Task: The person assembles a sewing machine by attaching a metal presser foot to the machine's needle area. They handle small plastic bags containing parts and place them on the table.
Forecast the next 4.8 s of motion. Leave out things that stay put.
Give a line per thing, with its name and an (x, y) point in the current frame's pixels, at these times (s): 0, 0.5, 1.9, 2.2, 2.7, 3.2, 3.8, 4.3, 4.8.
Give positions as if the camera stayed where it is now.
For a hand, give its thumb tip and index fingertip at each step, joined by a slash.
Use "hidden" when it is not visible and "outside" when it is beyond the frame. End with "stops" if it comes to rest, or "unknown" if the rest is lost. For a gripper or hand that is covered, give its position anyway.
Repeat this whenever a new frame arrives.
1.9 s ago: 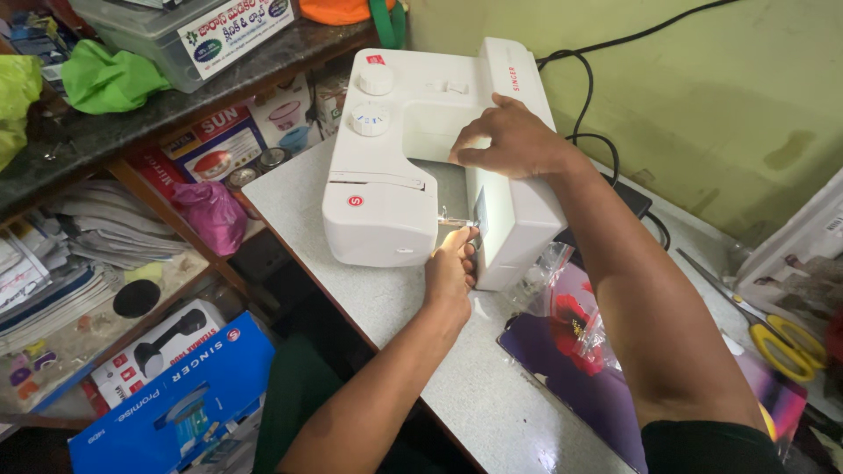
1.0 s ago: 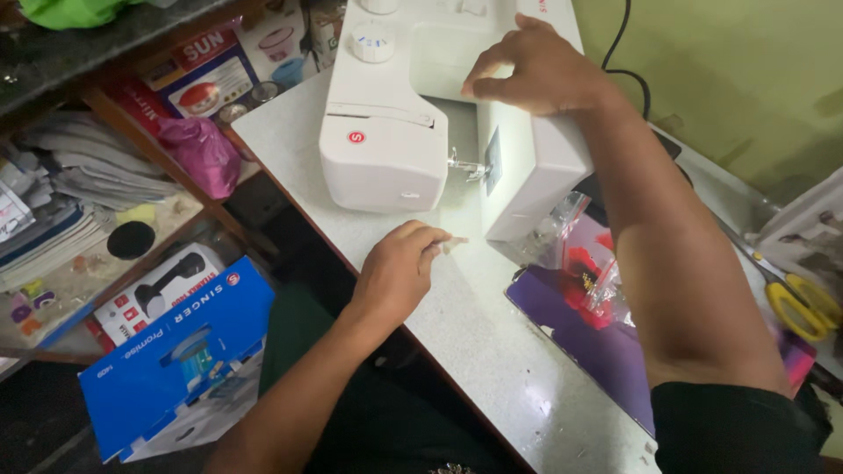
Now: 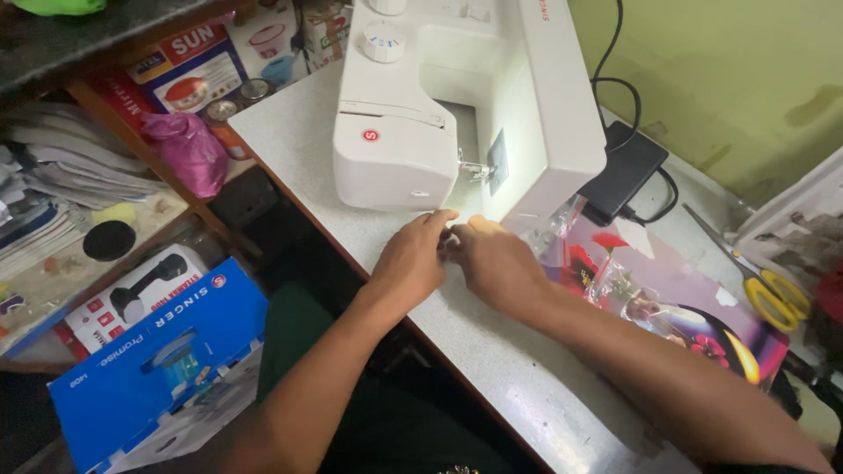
small metal presser foot: (450, 238) (414, 252) (470, 216) (477, 218) (484, 177) stops
left hand: (434, 255)/(455, 214) (396, 255)/(421, 232) (461, 220)/(465, 213) (471, 221)/(479, 218) (489, 186)/(495, 188) (478, 190)/(481, 191) (481, 190)/(483, 189) stops
right hand: (455, 255)/(456, 239) (395, 318)/(417, 268) (484, 247)/(490, 235) (498, 257)/(488, 226) (491, 116)/(478, 91) (456, 106)/(451, 96) (461, 103)/(456, 97) stops

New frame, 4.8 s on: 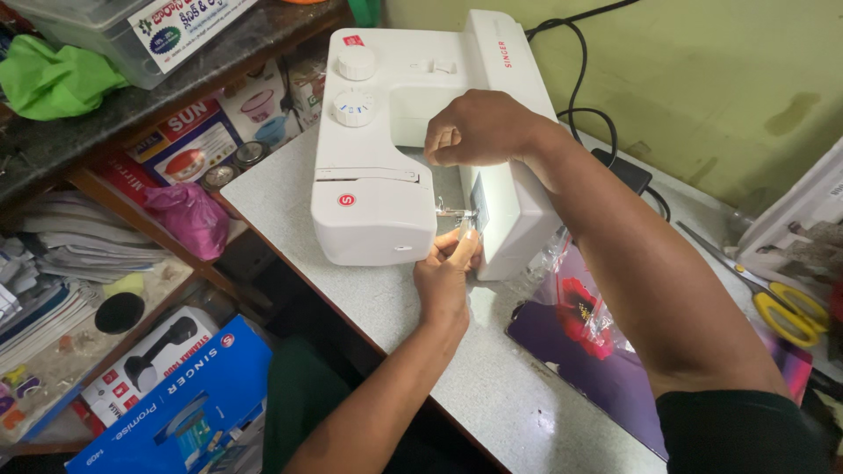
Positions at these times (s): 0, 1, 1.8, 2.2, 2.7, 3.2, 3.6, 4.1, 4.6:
left hand: (472, 235)/(469, 230) (484, 253)/(473, 247) (473, 250)/(476, 250) (471, 243)/(476, 247) (471, 241)/(473, 243) (474, 239)/(474, 243) (476, 237)/(475, 239) (476, 227)/(472, 235) (478, 223)/(475, 235)
right hand: (438, 160)/(436, 155) (451, 157)/(445, 155) (464, 211)/(461, 196) (460, 174)/(457, 169) (462, 171)/(458, 166) (460, 172)/(458, 167) (457, 173)/(459, 164) (457, 167)/(462, 162) (459, 166)/(468, 156)

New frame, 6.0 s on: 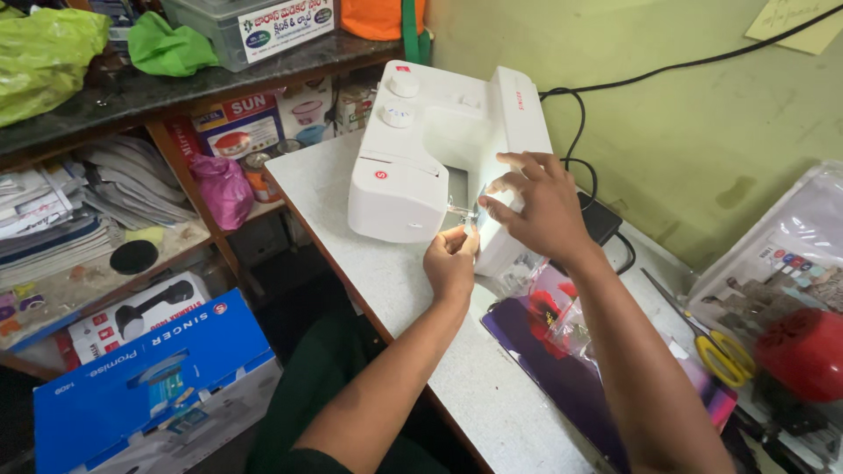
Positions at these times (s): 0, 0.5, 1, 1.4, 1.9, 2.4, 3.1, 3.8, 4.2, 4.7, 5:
white Singer sewing machine: (450, 149) (456, 151) (455, 151) (457, 154) (461, 148) (461, 148) (449, 134) (413, 100) (431, 85) (444, 98) (446, 114)
small metal presser foot: (470, 221) (473, 224) (474, 226) (472, 237) (502, 259) hidden hidden hidden hidden hidden hidden
left hand: (473, 232)/(468, 230) (477, 233)/(471, 231) (477, 234)/(469, 234) (474, 242)/(473, 243) (502, 265)/(505, 259) (514, 291)/(519, 285) (394, 196)/(376, 196) (360, 88)/(287, 85) (364, 60)/outside (379, 87)/outside (374, 98)/outside
right hand: (489, 208)/(495, 190) (510, 193)/(521, 168) (511, 195)/(522, 170) (509, 196)/(521, 171) (526, 263)/(515, 252) (565, 286)/(562, 283) (491, 121)/(542, 94) (465, 110)/(519, 106) (460, 130)/(513, 146) (442, 178)/(477, 187) (503, 148)/(557, 128)

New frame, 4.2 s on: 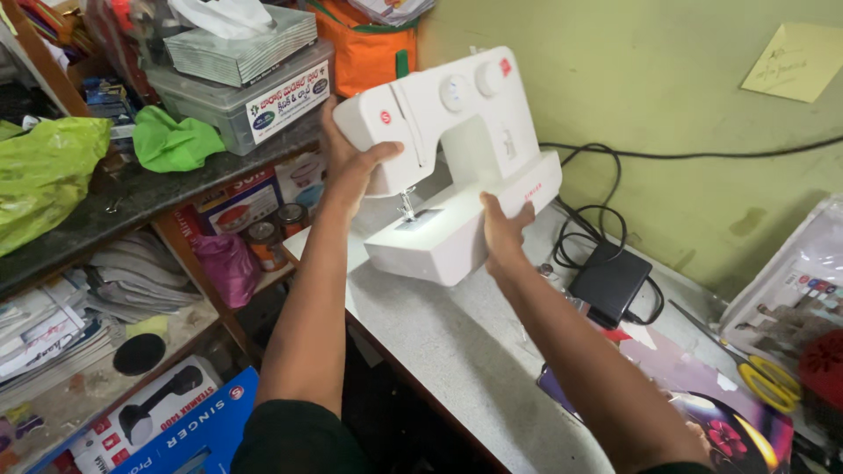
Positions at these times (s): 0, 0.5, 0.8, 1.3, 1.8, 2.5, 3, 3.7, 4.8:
white Singer sewing machine: (454, 161) (470, 172) (474, 184) (470, 175) (509, 184) (509, 191) stops
small clear plastic parts bag: (555, 324) (555, 324) (555, 324) (555, 324) (555, 324) (555, 324) (555, 324) (555, 324) (565, 349)
left hand: (397, 150)/(330, 99) (417, 175)/(369, 79) (415, 187)/(367, 87) (403, 182)/(356, 147) (411, 173)/(390, 137) (393, 211)/(397, 201) (387, 220)/(385, 190) (387, 225)/(397, 205) (557, 382)/(591, 322)
right hand: (484, 197)/(533, 204) (472, 244)/(502, 246) (525, 209)/(573, 184) (560, 155)/(558, 152) (610, 180)/(608, 190) (479, 252)/(481, 246) (439, 200)/(432, 195) (437, 207)/(432, 191) (636, 336)/(620, 320)

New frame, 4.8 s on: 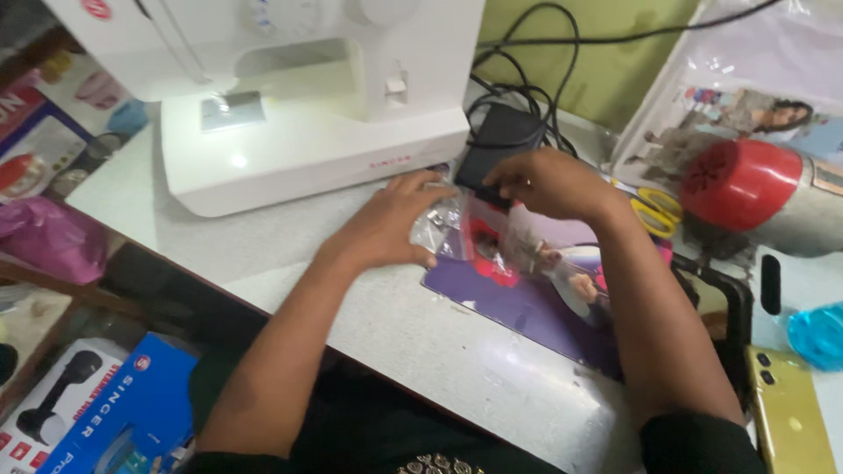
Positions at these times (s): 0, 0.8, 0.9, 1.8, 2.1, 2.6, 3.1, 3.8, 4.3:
small metal presser foot: hidden (433, 202) (433, 202) (422, 212) (422, 201) (419, 180) (416, 175) (293, 109) (212, 123)
small clear plastic parts bag: (441, 226) (418, 187) (412, 192) (417, 209) (421, 216) (403, 227) stops
clear plastic zip bag: (524, 241) (494, 256) stops
left hand: (429, 269)/(454, 193) (390, 164)/(390, 173) (388, 162)/(384, 183) (406, 205)/(412, 191) (411, 196)/(412, 193) (417, 198)/(407, 188) (407, 183)/(400, 161) (174, 136)/(175, 126) (185, 110)/(190, 108)
right hand: (507, 193)/(489, 179) (449, 238)/(441, 221) (445, 239)/(440, 227) (435, 238)/(431, 227) (425, 216)/(430, 204) (427, 193)/(425, 174) (429, 183)/(426, 176) (293, 98)/(292, 102) (242, 44)/(235, 41)

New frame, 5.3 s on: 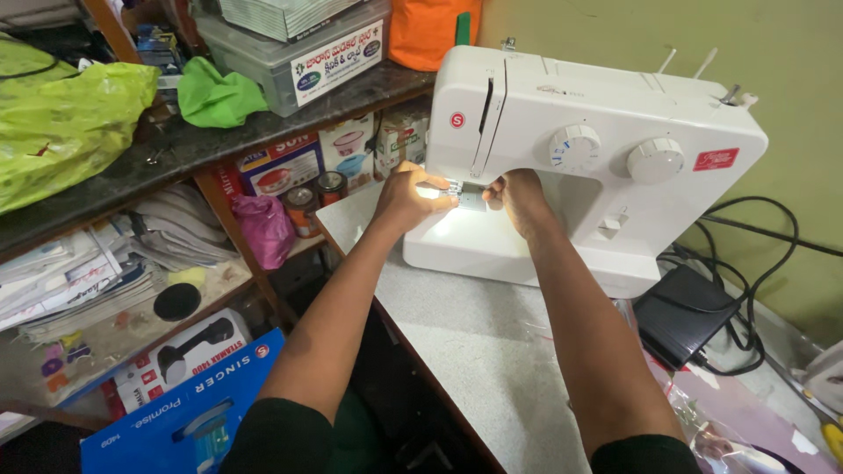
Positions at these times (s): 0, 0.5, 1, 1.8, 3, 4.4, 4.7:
left hand: (455, 206)/(444, 188) (453, 206)/(444, 199) (458, 205)/(446, 201) (458, 200)/(448, 199) (441, 158)/(441, 154) (459, 176)/(455, 158) (459, 175)/(451, 162)
right hand: (500, 165)/(494, 173) (508, 152)/(500, 165) (505, 156)/(496, 168) (498, 164)/(492, 179) (493, 171)/(493, 182) (517, 149)/(507, 168) (499, 168)/(490, 174)

